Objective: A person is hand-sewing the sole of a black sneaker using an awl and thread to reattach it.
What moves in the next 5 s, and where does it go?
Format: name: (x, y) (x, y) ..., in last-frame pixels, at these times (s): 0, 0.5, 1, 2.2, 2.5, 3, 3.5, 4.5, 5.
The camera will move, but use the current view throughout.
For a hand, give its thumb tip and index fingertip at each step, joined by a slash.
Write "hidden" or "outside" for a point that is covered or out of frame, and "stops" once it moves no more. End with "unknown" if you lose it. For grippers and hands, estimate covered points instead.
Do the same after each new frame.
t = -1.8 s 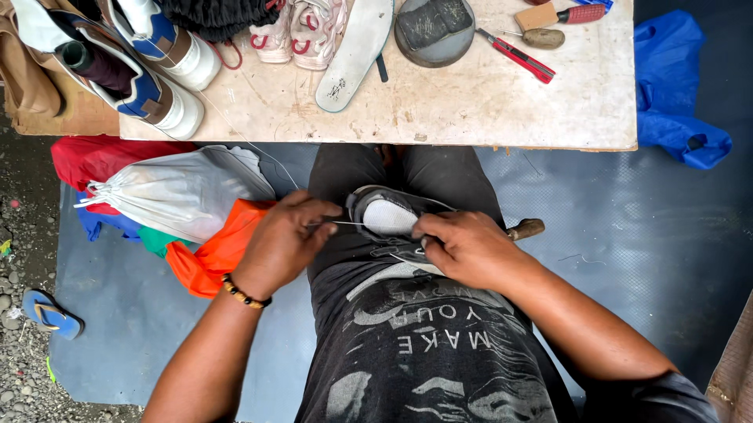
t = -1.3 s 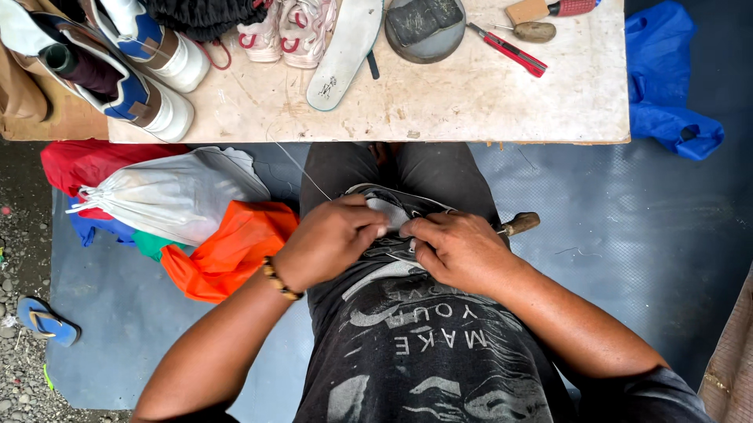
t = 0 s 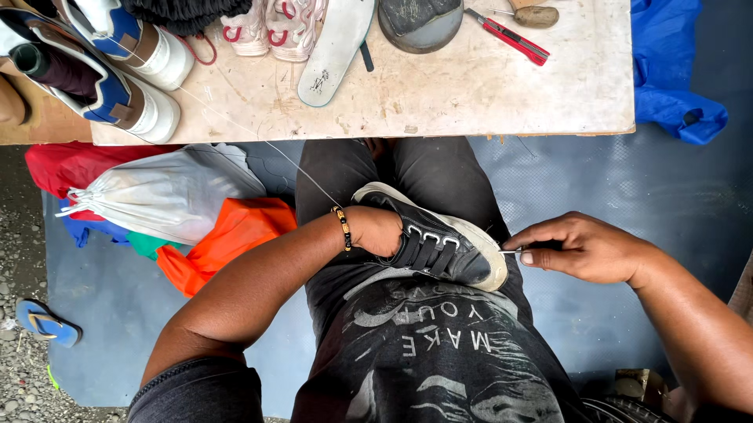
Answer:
wooden-handled awl: (532, 248) (526, 254) (523, 260) (593, 247) (521, 246) (525, 242) (532, 254) (519, 249) (513, 251)
white thread: (315, 186) (314, 187) (315, 189) (333, 197) (305, 161) (355, 202) (360, 198) (380, 210) (364, 204)
left hand: (371, 253)/(370, 250) (370, 250)/(370, 247) (368, 247)/(370, 243) (404, 227)/(401, 229) (382, 210)/(372, 211) (332, 196)/(330, 175) (340, 206)/(340, 202) (377, 219)/(388, 208) (350, 197)/(328, 209)
right hand: (524, 261)/(501, 250) (514, 260)/(500, 246) (509, 260)/(503, 254) (605, 252)/(597, 276) (491, 271)/(504, 260) (524, 243)/(519, 235) (533, 259)/(519, 249) (488, 260)/(496, 240) (479, 260)/(508, 272)

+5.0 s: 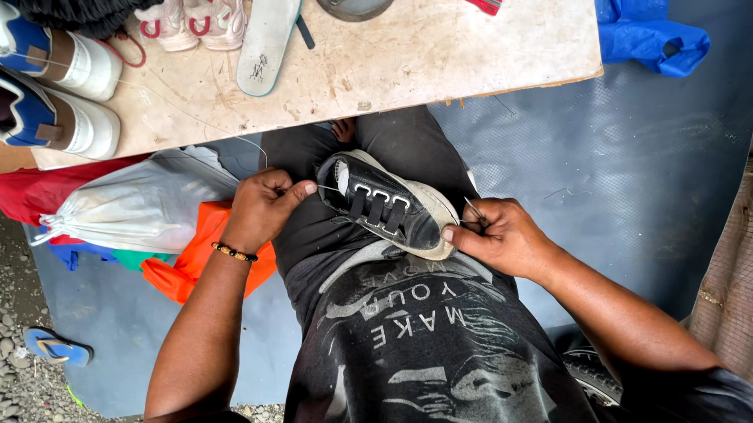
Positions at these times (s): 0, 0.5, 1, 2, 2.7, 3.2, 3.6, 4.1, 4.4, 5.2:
black sneaker: (388, 207) (390, 205) (376, 202) (371, 204) (372, 217) (381, 215) (380, 213) (379, 212) (376, 213) (364, 216)
wooden-handled awl: (480, 216) (473, 216) (463, 211) (467, 207) (465, 224) (486, 229) (485, 230) (473, 228) (462, 230) (446, 243)
white thread: (327, 188) (261, 181) (269, 160) (254, 180) (261, 199) (267, 195) (271, 191) (270, 191) (271, 190) (265, 196)
left hand: (310, 183)/(290, 199) (351, 187)/(339, 185) (355, 200)/(347, 181) (352, 214)/(334, 187) (380, 258)/(403, 227) (372, 246)/(400, 221) (376, 240)/(399, 210) (379, 243)/(401, 216) (377, 249)/(401, 223) (380, 260)/(405, 234)
right hand: (448, 230)/(479, 238) (448, 235)/(452, 219) (442, 220)/(435, 204) (438, 211)/(437, 183) (438, 250)/(429, 208) (490, 244)/(464, 214) (486, 238)/(465, 221) (488, 237)/(462, 224) (476, 236)/(451, 226) (447, 249)/(442, 248)

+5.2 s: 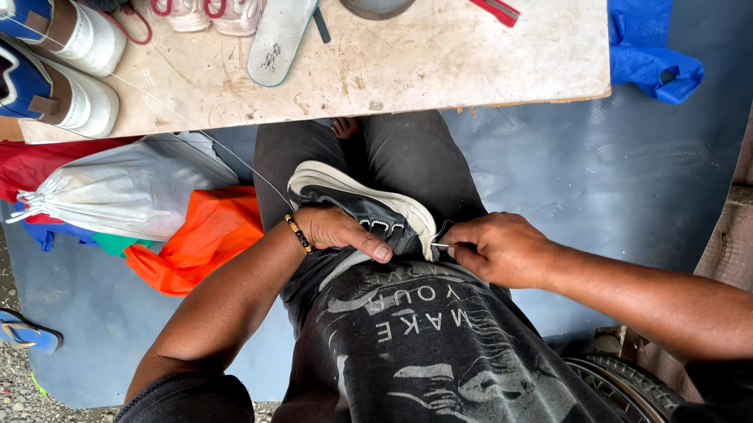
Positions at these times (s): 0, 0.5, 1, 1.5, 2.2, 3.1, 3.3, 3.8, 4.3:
black sneaker: (371, 213) (382, 205) (369, 203) (321, 201) (347, 203) (364, 198) (372, 196) (387, 201) (397, 212)
wooden-handled awl: (453, 246) (476, 215) (465, 188) (486, 199) (486, 199) (486, 199) (486, 199) (486, 199) (503, 217)
white thread: (271, 186) (270, 178) (216, 169) (216, 169) (317, 249) (262, 192) (262, 184) (269, 180) (276, 172)
left hand: (384, 258)/(410, 234) (392, 229)/(408, 203) (297, 204)/(295, 185) (308, 213)/(310, 174) (269, 293)/(282, 290) (344, 222)/(352, 220) (355, 215)/(362, 227) (375, 214)/(381, 218) (354, 218)/(359, 221)
right hand: (452, 252)/(447, 250) (470, 217)/(460, 217) (454, 188)/(447, 167) (342, 211)/(340, 203) (365, 220)/(352, 210) (359, 238)/(355, 236) (360, 243)/(366, 241) (360, 259)/(373, 254) (493, 226)/(477, 220)

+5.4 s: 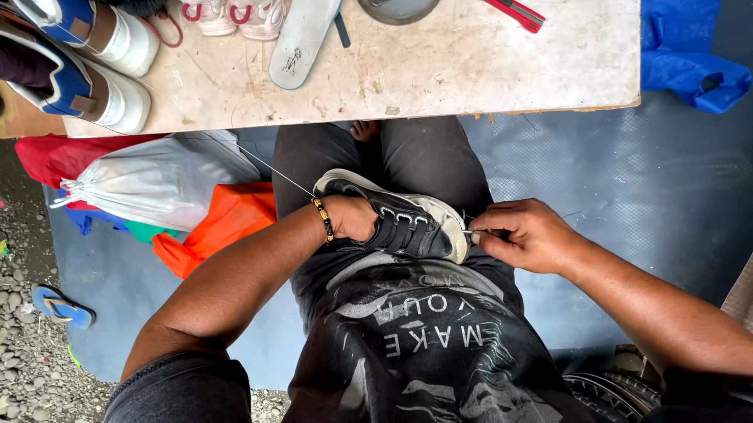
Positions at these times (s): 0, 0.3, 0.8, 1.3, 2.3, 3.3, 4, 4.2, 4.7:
black sneaker: (400, 222) (401, 222) (402, 223) (401, 224) (391, 217) (399, 205) stops
wooden-handled awl: (489, 233) (495, 229) (481, 235) (484, 236) (505, 214) (496, 229) (502, 229) (505, 238) (530, 228)
white thread: (289, 180) (289, 185) (290, 186) (289, 188) (271, 190) (304, 183) stops
left hand: (362, 237)/(365, 240) (358, 231)/(360, 235) (357, 226)/(358, 230) (353, 225)/(354, 229) (366, 215)/(364, 223) (260, 169)/(260, 159) (265, 171)/(265, 162) (268, 171)/(267, 163) (272, 176)/(273, 165)
right hand: (474, 236)/(469, 235) (479, 234)/(468, 235) (481, 247)/(492, 244) (478, 238)/(475, 236) (469, 239)/(516, 230) (491, 233)/(482, 223) (500, 229)/(492, 225) (505, 237)/(496, 235) (528, 234)/(516, 224)

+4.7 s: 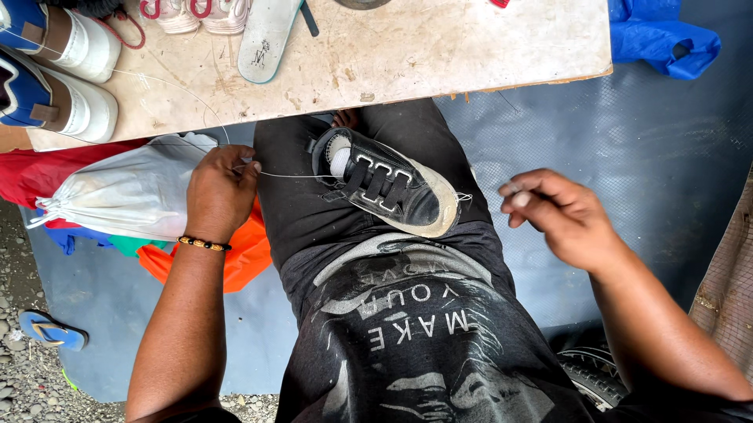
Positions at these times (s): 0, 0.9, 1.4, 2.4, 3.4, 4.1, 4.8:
wooden-handled awl: (518, 194) (486, 200) (486, 197) (486, 201) (481, 195) (487, 200) (476, 202)
white thread: (292, 176) (325, 179) (325, 179) (325, 179) (324, 179) (325, 177) (318, 187)
left hand: (253, 166)/(253, 154) (319, 184)/(315, 162) (319, 185)/(315, 161) (320, 184)/(317, 161) (319, 185)/(316, 163) (319, 183)/(317, 161) (299, 195)/(292, 202)
right hand: (516, 201)/(503, 193) (485, 203)/(478, 198) (488, 201)/(480, 196) (480, 202)/(468, 200) (485, 198)/(478, 192) (485, 203)/(473, 197) (467, 213)/(453, 189)

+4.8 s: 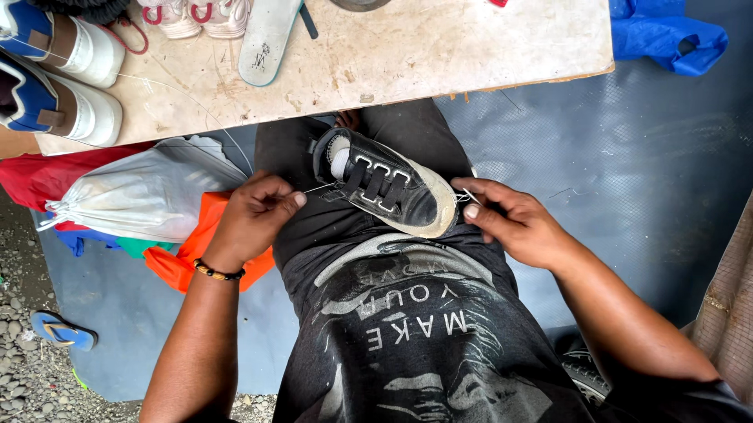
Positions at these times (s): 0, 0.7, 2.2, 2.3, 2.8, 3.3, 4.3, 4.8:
wooden-handled awl: (476, 201) (478, 197) (477, 232) (478, 234) (475, 235) (469, 233) (452, 233) (445, 235)
white thread: (318, 188) (323, 185) (313, 164) stops
left hand: (299, 197)/(292, 203) (316, 185)/(299, 188) (428, 251)/(430, 196) (427, 249)/(429, 196) (427, 246)/(427, 198) (425, 245)/(423, 200) (431, 245)/(428, 206) (427, 247)/(429, 209)
right hand: (467, 212)/(453, 188) (464, 205)/(473, 221) (478, 241)/(458, 217) (478, 244)/(459, 218) (484, 248)/(464, 227) (488, 247)/(456, 223) (466, 249)/(449, 233) (450, 246)/(449, 242)

